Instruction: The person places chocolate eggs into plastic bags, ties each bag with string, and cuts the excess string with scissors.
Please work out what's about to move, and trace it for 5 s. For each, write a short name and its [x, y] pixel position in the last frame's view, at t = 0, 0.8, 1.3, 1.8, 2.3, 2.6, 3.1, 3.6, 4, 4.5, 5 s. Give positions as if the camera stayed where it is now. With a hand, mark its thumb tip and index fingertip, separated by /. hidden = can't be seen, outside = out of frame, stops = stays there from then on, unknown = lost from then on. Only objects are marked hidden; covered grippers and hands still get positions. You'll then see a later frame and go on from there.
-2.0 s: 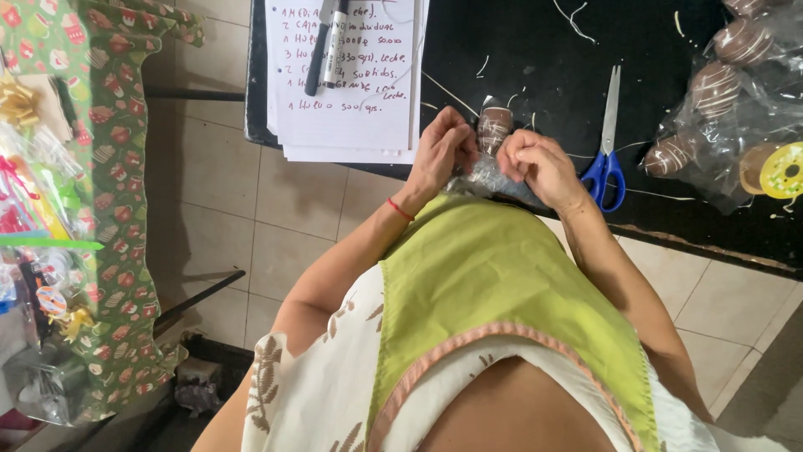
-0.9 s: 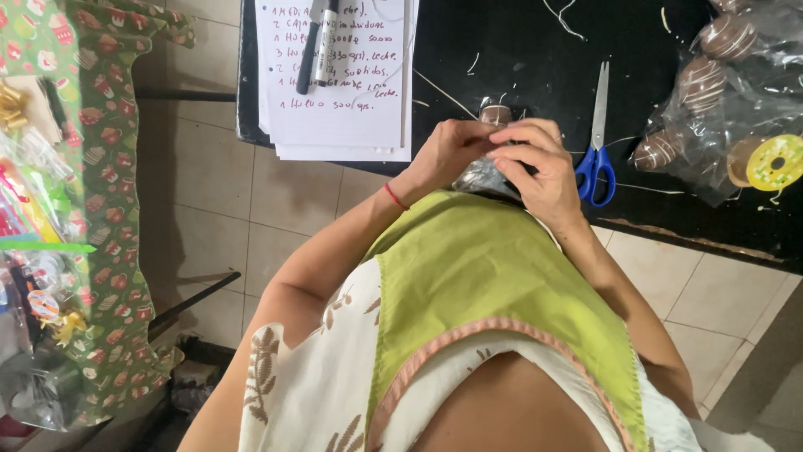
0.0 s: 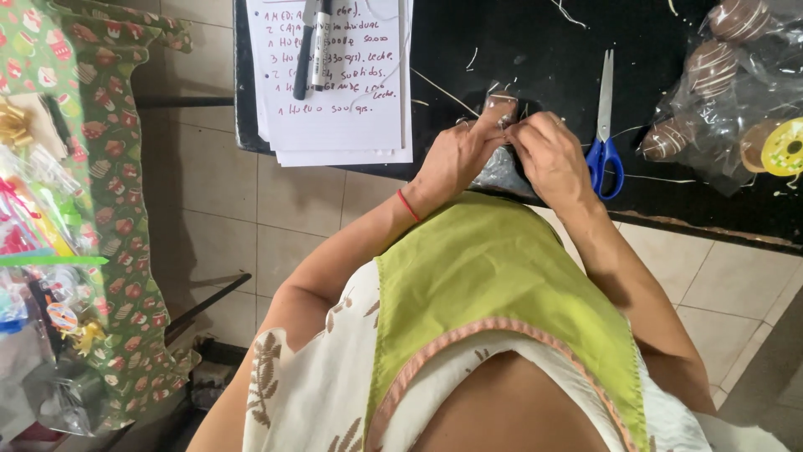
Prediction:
chocolate egg in clear plastic bag: [502, 118] [500, 120] [502, 122] [503, 123] [502, 125] [498, 130] [498, 126] [505, 125] [509, 123] [515, 113] [519, 113]
piece of thin white string: [506, 129] [510, 135] [509, 141] [507, 143] [503, 143] [498, 146] [501, 146] [503, 145] [511, 141] [518, 140] [524, 134]
left hand: [508, 144]/[507, 118] [491, 153]/[490, 150] [496, 160]/[497, 161] [491, 154]/[497, 153] [491, 155]/[500, 151] [470, 150]/[470, 152] [489, 151]/[490, 159] [494, 146]/[492, 155] [504, 149]/[512, 140] [513, 146]/[510, 142] [511, 143]/[513, 146]
right hand: [508, 136]/[508, 135] [512, 152]/[508, 152] [514, 143]/[508, 157] [513, 146]/[510, 154] [506, 158]/[502, 165] [522, 163]/[513, 152] [534, 139]/[540, 155] [495, 154]/[497, 149] [518, 142]/[516, 147] [519, 157]/[522, 148] [526, 143]/[530, 145]

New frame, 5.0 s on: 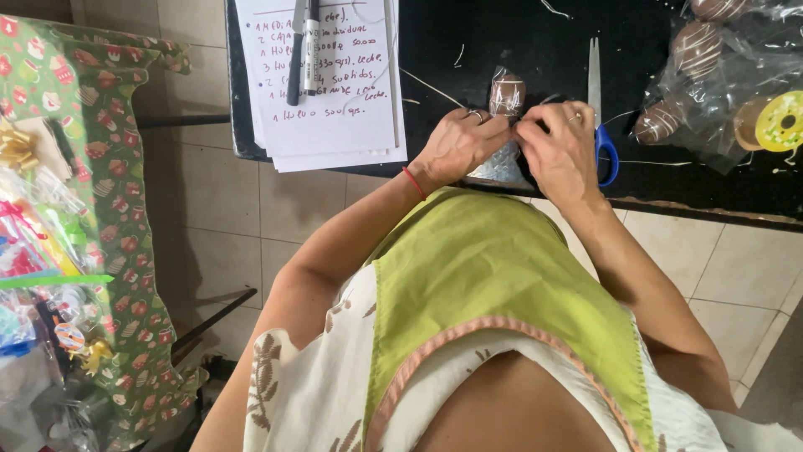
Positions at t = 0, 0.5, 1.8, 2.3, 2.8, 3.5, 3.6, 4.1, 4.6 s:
chocolate egg in clear plastic bag: [507, 104] [504, 103] [496, 107] [492, 107] [491, 105] [489, 109] [489, 109] [495, 113] [510, 111]
blue-handled scissors: [596, 124] [596, 124] [596, 124] [596, 124] [596, 124] [596, 124] [596, 124] [588, 124] [595, 148]
piece of thin white string: [513, 124] [508, 122] [498, 127] [495, 127] [493, 123] [486, 131] [487, 131] [516, 126] [523, 128]
left hand: [501, 134]/[503, 137] [501, 134]/[496, 137] [497, 133]/[501, 124] [491, 137]/[492, 132] [491, 138]/[489, 132] [466, 123]/[465, 120] [464, 119]/[465, 116] [501, 143]/[467, 123] [507, 126]/[500, 129]
right hand: [516, 133]/[520, 134] [510, 134]/[506, 128] [502, 137]/[497, 135] [501, 134]/[497, 133] [497, 136]/[492, 129] [499, 140]/[505, 128] [498, 139]/[508, 131] [573, 158]/[599, 133] [572, 185]/[596, 152]

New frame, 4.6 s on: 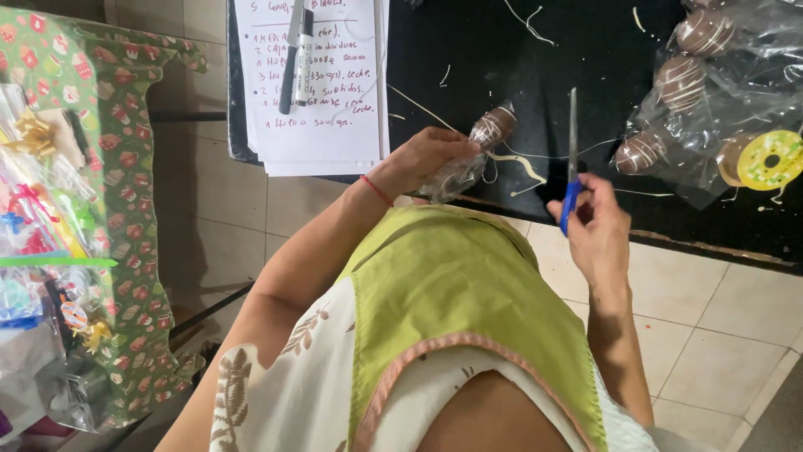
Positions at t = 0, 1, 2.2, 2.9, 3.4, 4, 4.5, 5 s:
chocolate egg in clear plastic bag: [487, 136] [521, 120] [498, 65] outside outside stops
blue-handled scissors: [572, 176] [556, 164] [571, 135] stops
piece of thin white string: [502, 152] [521, 158] [485, 148] [485, 148] [485, 148] [485, 148] [485, 148] hidden
left hand: [485, 150]/[480, 151] [512, 154]/[501, 145] [470, 70]/[474, 68] outside outside [381, 140]/[377, 138] [455, 199]/[470, 187] [643, 72]/[629, 60]
right hand: [551, 210]/[576, 179] [546, 196]/[569, 148] [516, 123]/[565, 51] [441, 32]/[471, 10] outside [358, 115]/[346, 116] [559, 356]/[542, 337] outside

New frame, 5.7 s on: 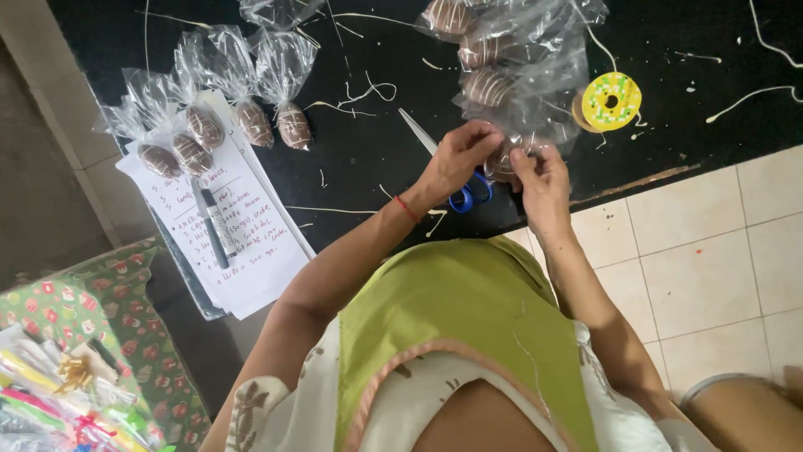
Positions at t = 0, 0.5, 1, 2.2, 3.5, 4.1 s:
chocolate egg in clear plastic bag: [509, 158] [452, 220] [391, 234] [356, 226] [345, 226] [342, 204]
piece of thin white string: [526, 345] [526, 345] [526, 345] [473, 341] [379, 177] [375, 186]
left hand: [503, 139]/[505, 132] [436, 223]/[441, 208] [387, 223]/[385, 218] [346, 225]/[356, 222] [338, 228]/[333, 214] [336, 198]/[334, 206]
right hand: [518, 151]/[518, 149] [468, 210]/[470, 205] [385, 225]/[395, 226] outside [329, 208]/[337, 211] [329, 236]/[341, 232]

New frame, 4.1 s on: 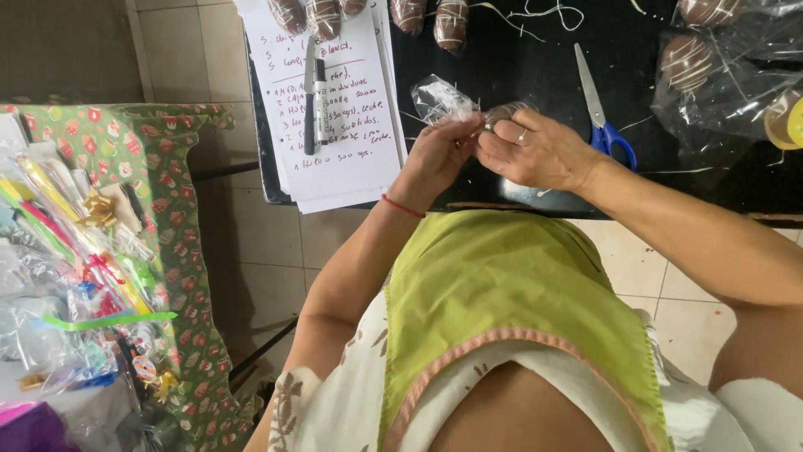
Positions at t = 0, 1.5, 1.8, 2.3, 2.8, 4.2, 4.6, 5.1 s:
chocolate egg in clear plastic bag: [497, 119] [453, 120] [453, 122] [443, 118] [442, 118] [438, 129] [441, 134] [441, 137]
piece of thin white string: [484, 124] [454, 136] [456, 146] [450, 146] [445, 146] [449, 152] [447, 141] [443, 155]
left hand: [481, 113]/[474, 122] [451, 139]/[446, 137] [443, 147]/[440, 147] [455, 162]/[452, 148] [435, 152]/[437, 150] [434, 152]/[444, 142] [446, 161]/[443, 121] [442, 164]/[424, 120]
right hand: [478, 148]/[487, 150] [457, 132]/[456, 127] [461, 140]/[458, 139] [452, 146]/[449, 152] [446, 143]/[445, 145] [457, 152]/[459, 152] [447, 150]/[457, 151] [446, 160]/[445, 156]

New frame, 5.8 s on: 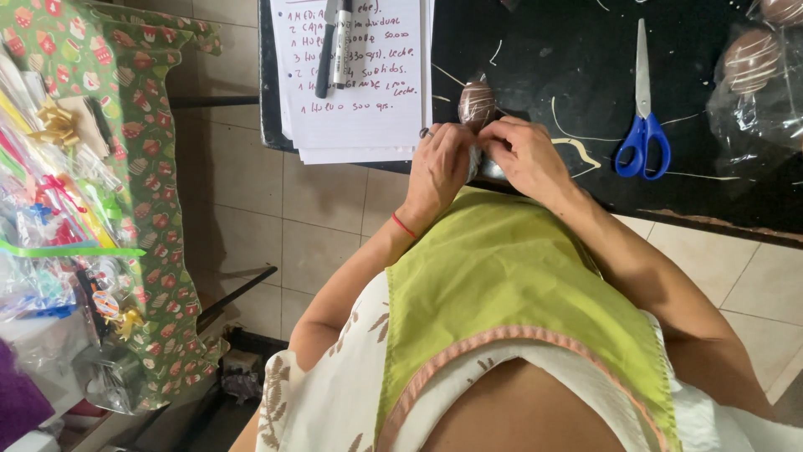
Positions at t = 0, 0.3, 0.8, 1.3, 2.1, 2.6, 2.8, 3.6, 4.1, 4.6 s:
chocolate egg in clear plastic bag: [476, 109] [474, 113] [477, 114] [477, 118] [480, 107] [488, 109] [479, 144] [478, 149] [475, 148] [472, 153]
piece of thin white string: [477, 137] [478, 138] [479, 140] [480, 139] [497, 122] [503, 132] [500, 132] [482, 127] stops
left hand: [468, 145]/[473, 146] [464, 144]/[479, 138] [473, 149]/[480, 144] [461, 142]/[464, 139] [481, 130]/[482, 137] [500, 137]/[499, 141] [495, 126]/[490, 138] [480, 138]/[477, 139] [476, 139]/[475, 139] [471, 143]/[471, 140]
right hand: [487, 142]/[478, 142] [488, 143]/[479, 151] [484, 144]/[477, 149] [499, 135]/[504, 139] [485, 140]/[482, 144] [506, 143]/[494, 156] [507, 144]/[500, 153] [490, 128]/[487, 116] [488, 135]/[480, 133] [478, 136]/[475, 134]

